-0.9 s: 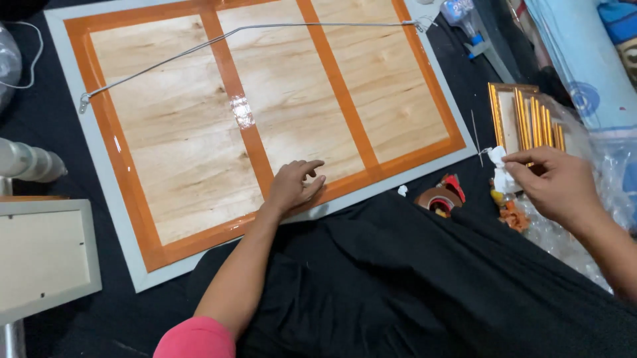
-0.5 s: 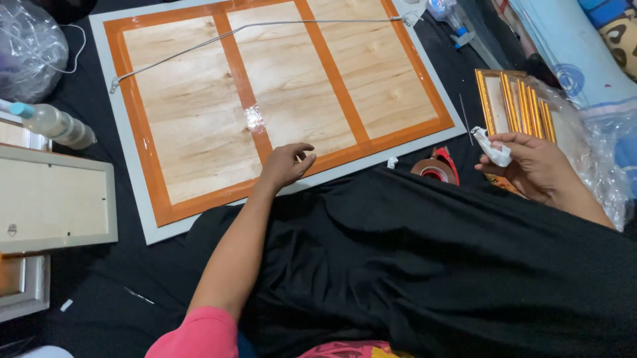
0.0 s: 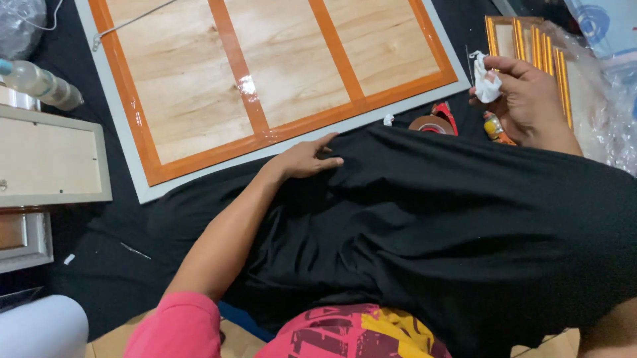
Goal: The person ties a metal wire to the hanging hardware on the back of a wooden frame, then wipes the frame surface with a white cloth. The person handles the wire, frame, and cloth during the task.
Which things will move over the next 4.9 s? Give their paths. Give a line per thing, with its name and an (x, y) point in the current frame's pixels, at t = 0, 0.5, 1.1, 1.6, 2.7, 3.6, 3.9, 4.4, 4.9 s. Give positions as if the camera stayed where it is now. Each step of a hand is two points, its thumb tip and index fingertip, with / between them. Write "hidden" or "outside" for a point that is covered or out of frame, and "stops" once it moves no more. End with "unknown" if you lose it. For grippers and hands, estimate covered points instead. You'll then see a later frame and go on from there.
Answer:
crumpled white cloth: (485, 82) (411, 78) (442, 97) (380, 119) (412, 66) (428, 42) outside (418, 11) (449, 66)
left hand: (342, 158)/(337, 132) (370, 166)/(349, 164) (368, 183)/(350, 194) (349, 63)/(329, 52) (376, 53)/(376, 43) (340, 31)/(328, 8) (340, 38)/(328, 14) stops
right hand: (493, 72)/(482, 60) (415, 69)/(405, 59) (447, 93)/(441, 81) (382, 113)/(382, 70) (416, 67)/(413, 57) (426, 54)/(426, 43) outside (425, 16)/(414, 11) (456, 73)/(447, 72)

